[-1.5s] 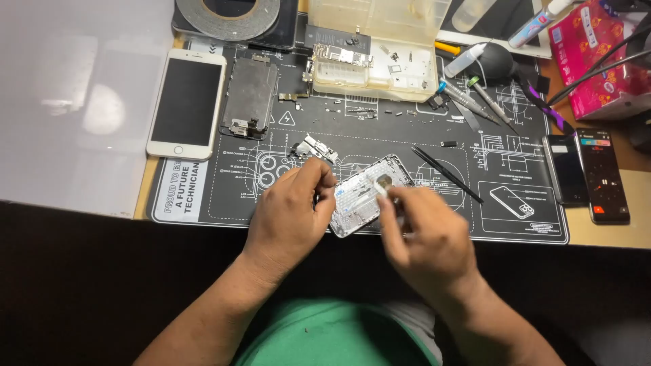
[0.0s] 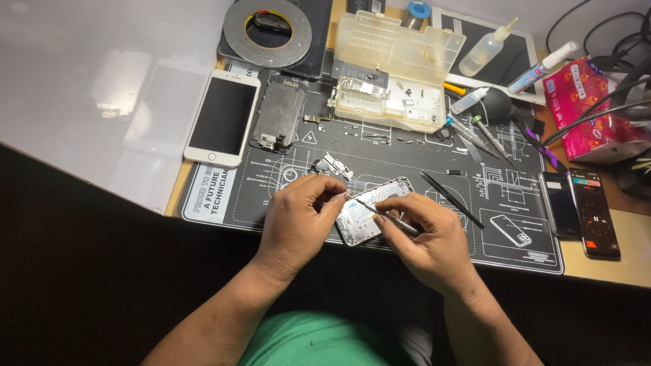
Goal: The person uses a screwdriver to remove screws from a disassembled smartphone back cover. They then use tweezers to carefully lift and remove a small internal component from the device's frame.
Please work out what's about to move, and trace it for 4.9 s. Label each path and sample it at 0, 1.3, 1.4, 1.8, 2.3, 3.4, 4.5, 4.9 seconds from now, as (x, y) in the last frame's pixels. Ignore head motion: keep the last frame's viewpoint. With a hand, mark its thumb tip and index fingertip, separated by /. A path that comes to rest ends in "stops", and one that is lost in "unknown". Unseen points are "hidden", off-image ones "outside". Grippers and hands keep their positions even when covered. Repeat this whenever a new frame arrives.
silver precision screwdriver with red cap: (391, 218) (390, 218) (392, 218) (385, 243) (369, 234) (364, 229) (359, 223) (358, 220)
left hand: (345, 196)/(347, 192) (345, 195)/(346, 192) (346, 194)/(345, 189) (331, 197)/(341, 186) (334, 204)/(344, 199) stops
right hand: (382, 219)/(374, 207) (381, 218)/(375, 208) (383, 218)/(377, 208) (376, 241)/(376, 227) (368, 241)/(369, 225) (375, 232)/(375, 210) (371, 230)/(372, 202) (364, 229)/(365, 204)

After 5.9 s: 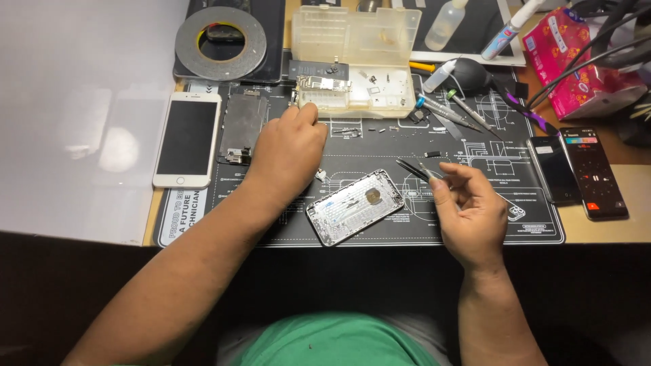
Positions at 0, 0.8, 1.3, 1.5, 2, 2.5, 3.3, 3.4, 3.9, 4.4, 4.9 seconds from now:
silver precision screwdriver with red cap: (437, 178) (430, 159) (418, 90) (411, 108) (413, 113) (403, 121) (366, 180) (362, 183) (357, 185) (350, 185) (351, 188)
left hand: (314, 133)/(312, 141) (361, 115)/(348, 118) (361, 101)/(367, 84) (364, 105)/(375, 83) (365, 106)/(377, 75) (370, 117)/(380, 84) (326, 175)/(326, 180) (321, 179)/(319, 183) (324, 191)/(319, 191) (339, 188)/(335, 186) (341, 190)/(335, 187)
right hand: (440, 180)/(444, 167) (441, 168)/(420, 150) (387, 93)/(385, 94) (387, 117)/(386, 108) (386, 114)/(387, 108) (382, 119)/(380, 109) (367, 189)/(363, 186) (362, 192)/(362, 189) (359, 196)/(358, 191) (358, 196)/(345, 185) (359, 198)/(351, 188)

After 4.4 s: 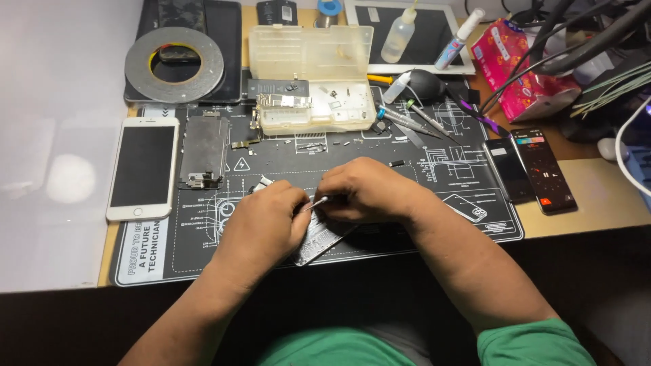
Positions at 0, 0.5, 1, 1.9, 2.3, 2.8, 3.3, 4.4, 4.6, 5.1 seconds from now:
silver precision screwdriver with red cap: (319, 201) (320, 204) (311, 210) (332, 199) (331, 205) (330, 208) (331, 208) (340, 165) (361, 161) (343, 160)
right hand: (328, 212)/(314, 201) (329, 214)/(320, 204) (327, 213)/(319, 204) (336, 203)/(335, 203) (334, 211)/(330, 211) (334, 211)/(325, 213) (335, 211)/(324, 212) (339, 171)/(326, 146) (330, 169)/(330, 158) (319, 161)/(313, 153)

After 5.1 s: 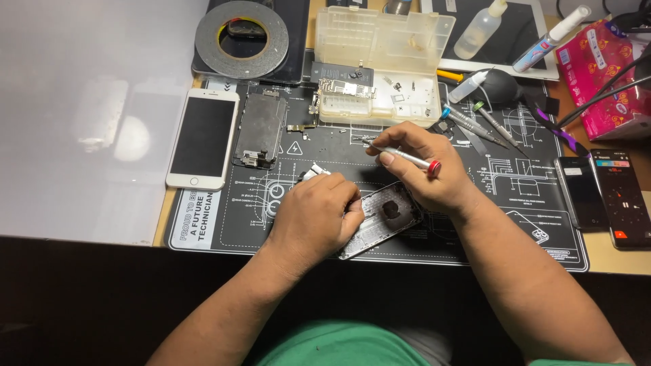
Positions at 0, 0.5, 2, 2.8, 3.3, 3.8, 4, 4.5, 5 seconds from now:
silver precision screwdriver with red cap: (406, 157) (374, 152) (419, 229) (422, 228) (422, 229) (422, 229) (422, 230) (429, 229) (421, 242)
right hand: (381, 155)/(374, 146) (361, 148)/(356, 138) (404, 225)/(397, 217) (411, 226)/(400, 217) (411, 225)/(399, 217) (411, 226)/(402, 219) (410, 227)/(401, 218) (417, 226)/(409, 215) (405, 243)/(407, 225)

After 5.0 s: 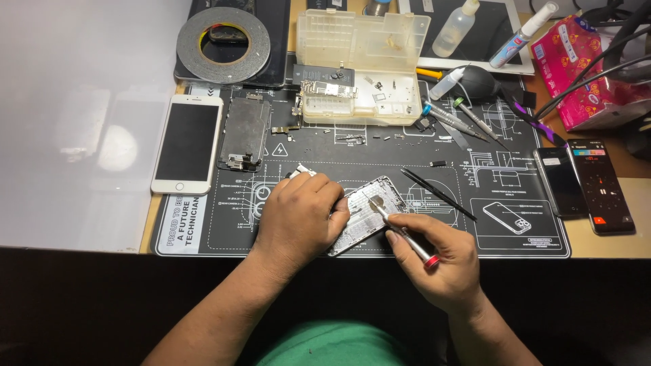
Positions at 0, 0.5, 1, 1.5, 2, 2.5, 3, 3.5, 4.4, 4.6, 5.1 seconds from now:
silver precision screwdriver with red cap: (406, 236) (401, 238) (393, 237) (391, 235) (390, 234) (400, 236) (408, 244) (407, 243) (403, 240) stops
left hand: (342, 198)/(333, 204) (329, 205)/(339, 208) (326, 201)/(333, 207) (341, 197)/(335, 203) (340, 199)/(337, 202) (343, 198)/(337, 199) (348, 202)/(353, 201) (355, 202)/(346, 204) (342, 199)/(331, 205) (343, 201)/(330, 207) (348, 195)/(333, 202)
right hand: (390, 238)/(391, 220) (391, 242)/(386, 224) (385, 242)/(380, 224) (386, 238)/(376, 221) (385, 238)/(376, 221) (392, 237)/(386, 222) (401, 248)/(392, 229) (402, 246)/(393, 228) (396, 244)/(392, 227) stops

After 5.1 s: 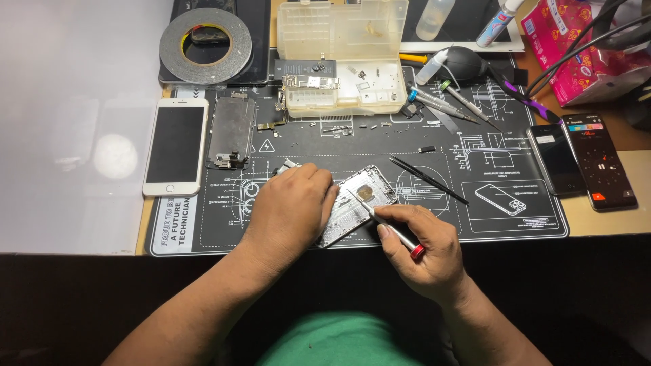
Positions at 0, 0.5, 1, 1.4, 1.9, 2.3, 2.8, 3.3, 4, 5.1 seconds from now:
silver precision screwdriver with red cap: (390, 226) (378, 224) (376, 222) (375, 222) (376, 222) (375, 225) (373, 229) (373, 227) (382, 226) (377, 228)
left hand: (335, 186)/(321, 194) (332, 186)/(326, 187) (332, 188)/(326, 186) (333, 187)/(327, 187) (333, 187)/(327, 187) (331, 188)/(328, 184) (332, 191)/(327, 190) (331, 186)/(328, 184) (318, 190)/(324, 192) (327, 188)/(327, 186)
right hand: (383, 231)/(378, 213) (373, 227)/(367, 211) (372, 225)/(364, 209) (370, 226)/(363, 210) (370, 225)/(363, 209) (370, 230)/(363, 213) (368, 233)/(360, 216) (369, 232)/(361, 214) (377, 229)/(367, 213) (371, 230)/(360, 213)

